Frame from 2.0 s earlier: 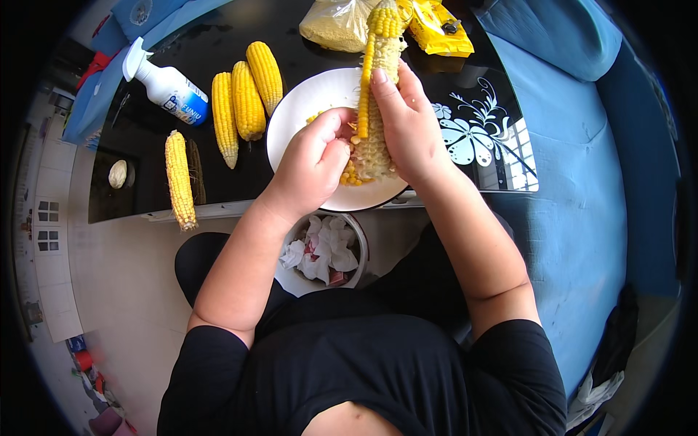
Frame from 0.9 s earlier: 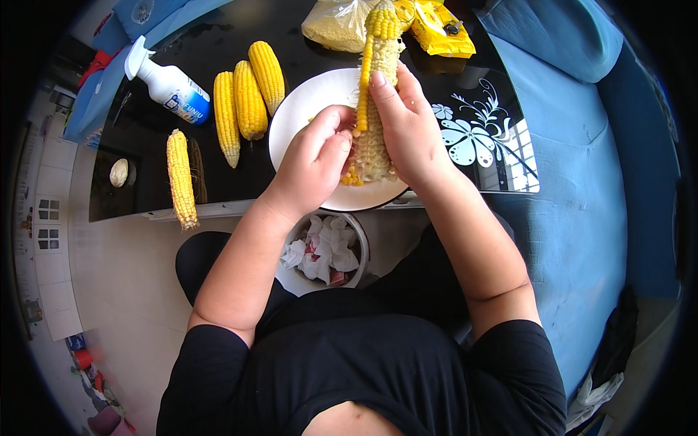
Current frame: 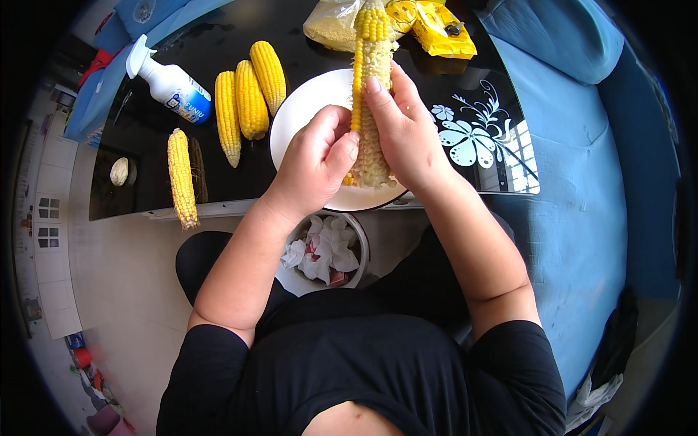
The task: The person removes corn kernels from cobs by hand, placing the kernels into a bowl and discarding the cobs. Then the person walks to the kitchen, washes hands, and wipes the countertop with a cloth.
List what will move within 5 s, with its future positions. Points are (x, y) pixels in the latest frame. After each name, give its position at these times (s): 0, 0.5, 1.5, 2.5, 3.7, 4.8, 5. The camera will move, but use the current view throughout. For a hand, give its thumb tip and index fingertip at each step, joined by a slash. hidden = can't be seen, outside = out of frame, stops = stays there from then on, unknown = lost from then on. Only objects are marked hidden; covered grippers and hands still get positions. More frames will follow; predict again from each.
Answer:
partly shelled corn cob: (372, 93) (369, 94) (366, 102) (359, 104) (354, 109) stops
left hand: (350, 136)/(361, 131) (352, 135)/(358, 130) (348, 130)/(355, 126) (345, 125)/(351, 122) (339, 122)/(347, 116) (333, 121)/(342, 112) (331, 118)/(339, 112)
right hand: (368, 84)/(371, 61) (365, 85)/(366, 61) (366, 86)/(355, 71) (361, 90)/(351, 71) (352, 99)/(347, 76) (358, 95)/(342, 75) (358, 95)/(341, 79)

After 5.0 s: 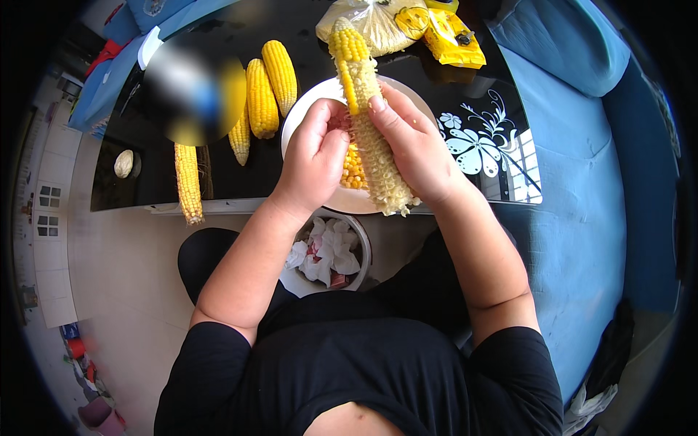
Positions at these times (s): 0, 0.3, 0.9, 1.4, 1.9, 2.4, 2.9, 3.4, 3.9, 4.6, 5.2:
partly shelled corn cob: (369, 116) (365, 115) (360, 118) (358, 118) (357, 118) (355, 120) (358, 121) (357, 124) (356, 128) stops
left hand: (345, 120)/(352, 115) (348, 120)/(358, 117) (342, 119)/(355, 111) (338, 114)/(351, 111) (332, 113)/(349, 99) (331, 114)/(347, 103) (327, 110)/(347, 98) (321, 108)/(342, 94) (319, 110)/(339, 94) (318, 110)/(341, 96) (318, 105)/(334, 99)
right hand: (374, 100)/(356, 83) (366, 108)/(362, 81) (361, 110)/(356, 83) (360, 112)/(353, 85) (359, 112)/(353, 85) (355, 121)/(350, 88) (357, 117)/(349, 88) (357, 120)/(347, 91) (359, 117)/(344, 98) (355, 123)/(345, 96) (356, 130)/(343, 100)

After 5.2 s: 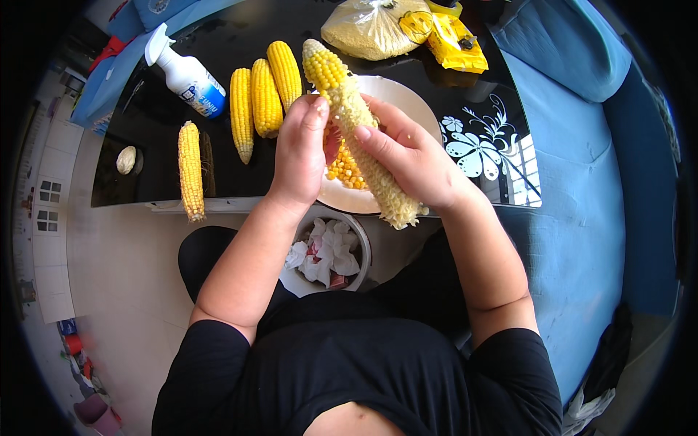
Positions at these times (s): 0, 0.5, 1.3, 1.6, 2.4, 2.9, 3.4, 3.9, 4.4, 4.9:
partly shelled corn cob: (357, 132) (360, 135) (360, 141) (362, 138) (364, 134) (366, 135) (368, 136) (370, 135) stops
right hand: (360, 131)/(347, 102) (363, 129)/(353, 103) (361, 143)/(353, 110) (366, 135)/(352, 109) (369, 134)/(354, 111) (374, 137)/(359, 112) (373, 144)/(368, 111) unknown

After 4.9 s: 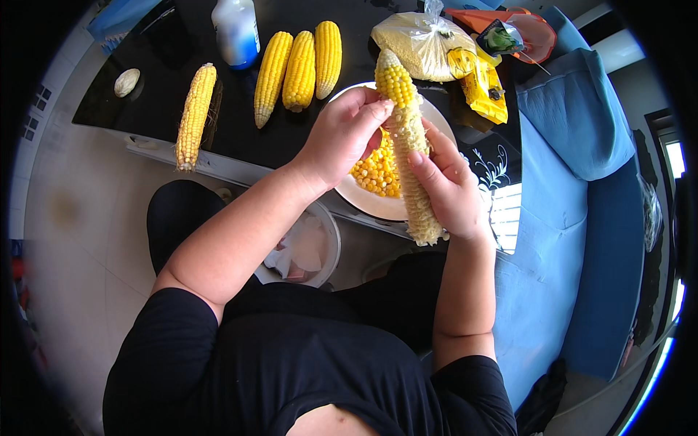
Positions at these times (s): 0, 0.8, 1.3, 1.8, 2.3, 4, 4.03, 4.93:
right hand: (412, 154)/(412, 123) (403, 163)/(414, 126) stops

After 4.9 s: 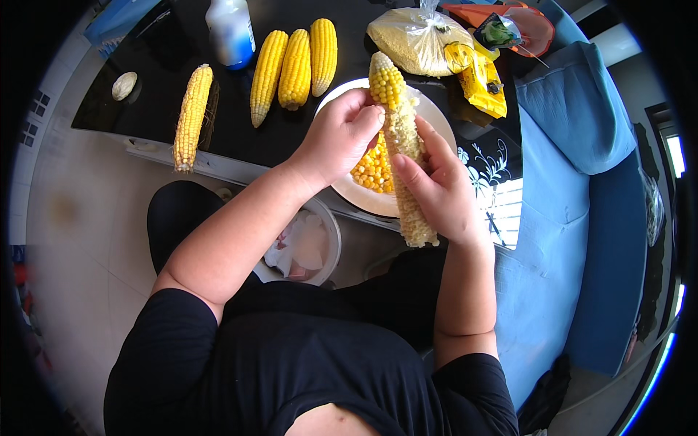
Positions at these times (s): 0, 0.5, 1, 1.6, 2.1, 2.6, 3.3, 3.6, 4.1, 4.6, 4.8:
left hand: (381, 106)/(393, 102) (377, 101)/(391, 100) (370, 99)/(390, 101) (368, 103)/(387, 100) (366, 101)/(387, 94) (390, 102)/(399, 108) (385, 102)/(393, 117) (381, 115)/(394, 118) (377, 108)/(391, 114) stops
right hand: (396, 161)/(413, 122) (395, 163)/(414, 122) (395, 161)/(415, 122) (396, 162)/(413, 124) (401, 157)/(412, 122) (396, 166)/(423, 120) (400, 173)/(425, 122) (402, 172)/(425, 123) (397, 174)/(422, 123) stops

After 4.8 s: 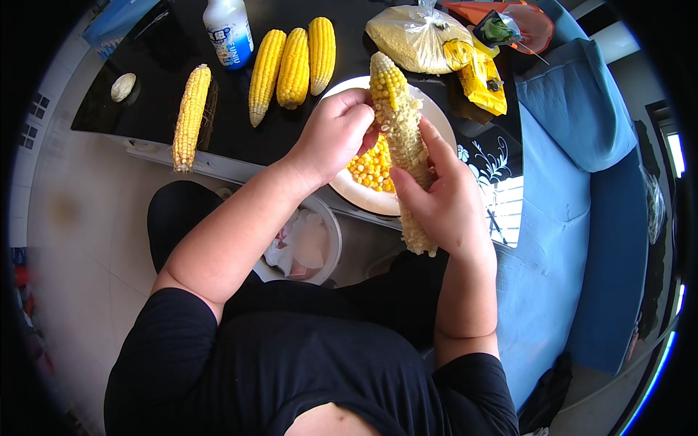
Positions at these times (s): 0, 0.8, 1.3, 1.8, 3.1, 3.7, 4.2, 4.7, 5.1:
partly shelled corn cob: (406, 150) (407, 153) (409, 148) (441, 141) (314, 228) (308, 232) (295, 220) stops
left hand: (373, 101)/(389, 108) (378, 101)/(388, 120) (384, 99)/(397, 112) (408, 101)/(419, 102) (200, 139)/(248, 127) (273, 211)/(274, 209) (280, 198)/(299, 218) (291, 248)/(288, 236) (296, 251)/(293, 236)
right hand: (397, 175)/(423, 119) (398, 177)/(425, 118) (403, 177)/(434, 116) (437, 158)/(466, 115) (310, 269)/(308, 224) (315, 235)/(318, 224) (310, 203)/(291, 202) (304, 247)/(308, 241) (305, 243)/(307, 240)

